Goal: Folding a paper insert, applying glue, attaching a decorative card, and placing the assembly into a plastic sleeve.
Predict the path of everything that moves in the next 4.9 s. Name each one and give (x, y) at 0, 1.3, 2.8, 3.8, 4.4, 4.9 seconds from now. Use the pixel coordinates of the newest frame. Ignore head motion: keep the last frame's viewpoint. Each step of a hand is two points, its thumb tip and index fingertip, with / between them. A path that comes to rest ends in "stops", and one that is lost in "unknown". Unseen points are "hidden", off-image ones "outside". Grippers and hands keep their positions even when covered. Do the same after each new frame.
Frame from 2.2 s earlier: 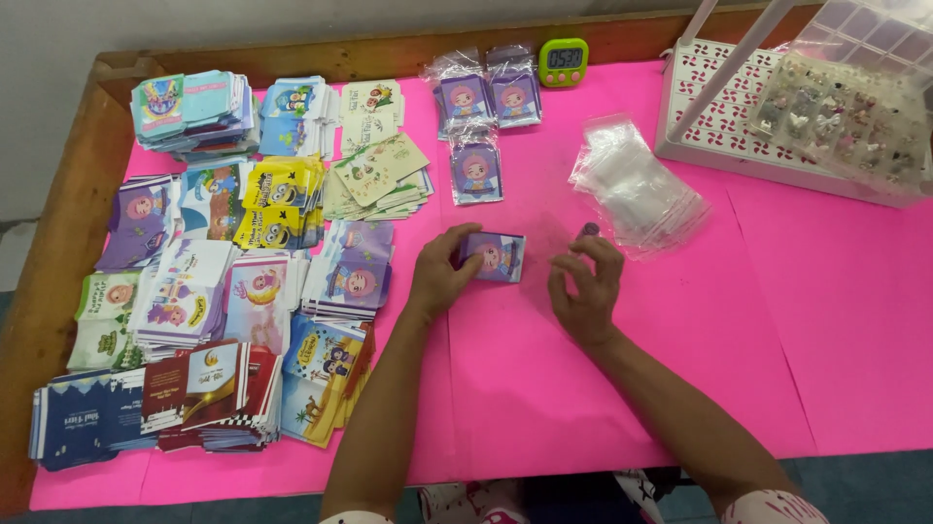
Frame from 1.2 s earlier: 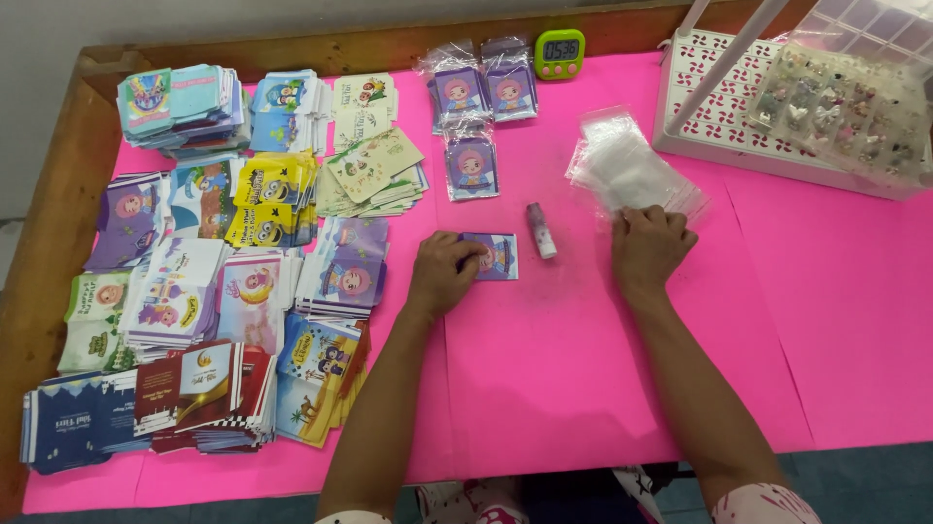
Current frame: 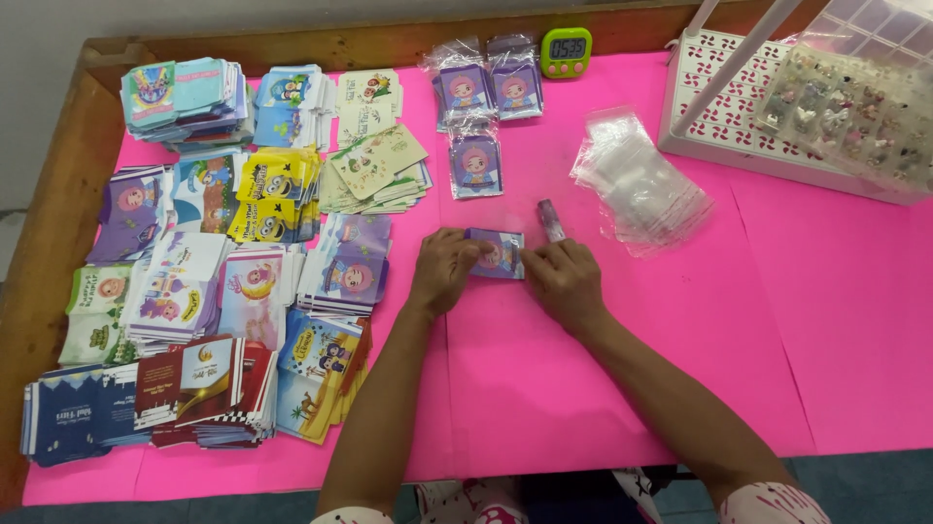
purple cartoon-girl paper envelope: (494, 255) (493, 255) (487, 252) (494, 268) (496, 281) (500, 284)
clear plastic sleeve: (510, 258) (522, 255) (526, 317) (541, 310) stops
left hand: (476, 247)/(491, 252) (487, 255)/(484, 253) (482, 258)/(482, 250) (483, 273)/(483, 264) (489, 287)/(490, 279) (491, 291)/(491, 283)
right hand: (532, 259)/(524, 256) (545, 256)/(556, 222) (523, 282)/(520, 270) (530, 271)/(533, 249) (526, 280)/(524, 261) (531, 285)/(521, 255)

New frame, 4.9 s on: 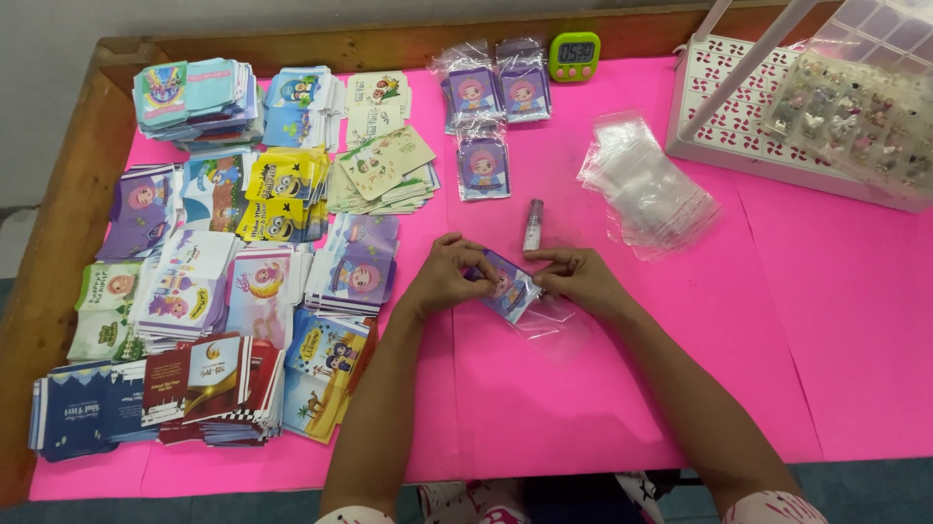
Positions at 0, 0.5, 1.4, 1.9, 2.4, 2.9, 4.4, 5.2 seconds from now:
purple cartoon-girl paper envelope: (504, 284) (506, 284) (511, 261) (510, 262) (511, 270) (514, 283) (520, 298) (522, 287)
clear plastic sleeve: (545, 314) (541, 308) (522, 304) (519, 306) (518, 303) (519, 302) (520, 297) (522, 284)
left hand: (495, 290)/(495, 283) (500, 285)/(500, 276) (494, 271)/(495, 225) (489, 267)/(496, 227) (488, 262)/(497, 236) (502, 277)/(500, 248) (501, 271)/(499, 262) (498, 261)/(495, 256)
right hand: (535, 285)/(525, 255) (533, 289)/(525, 253) (537, 288)/(535, 235) (534, 293)/(535, 228) (535, 293)/(535, 227) (535, 292)/(538, 224) (531, 296)/(523, 255) (532, 295)/(526, 241)

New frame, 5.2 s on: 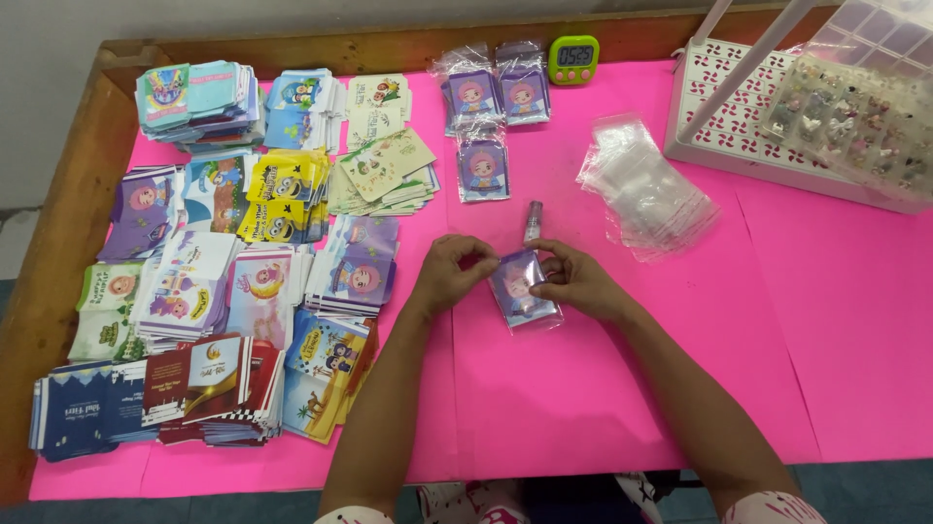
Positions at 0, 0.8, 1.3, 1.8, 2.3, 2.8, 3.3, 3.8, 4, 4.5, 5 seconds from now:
purple cartoon-girl paper envelope: (522, 288) (522, 294) (521, 288) (526, 292) (525, 292) (519, 269) (520, 270) (521, 277) (521, 277) (516, 261) (483, 212)
clear plastic sleeve: (522, 285) (519, 287) (518, 279) (523, 284) (522, 283) (515, 262) (516, 264) (516, 268) (517, 269) (516, 255) (482, 205)
left hand: (498, 262)/(495, 257) (494, 258)/(492, 254) (500, 266)/(497, 258) (504, 277)/(502, 264) (504, 276)/(504, 261) (495, 257)/(497, 239) (496, 254)/(498, 237) (496, 264)/(499, 245) (496, 262)/(498, 244) (488, 258)/(478, 206) (463, 231)/(446, 190)
right hand: (532, 296)/(526, 243) (533, 296)/(528, 248) (530, 300)/(522, 253) (531, 296)/(525, 252) (530, 295)/(523, 253) (531, 297)/(523, 264) (529, 294)/(523, 261) (531, 283)/(525, 267) (536, 281)/(529, 267) (534, 273)/(537, 267) (535, 273)/(529, 245)

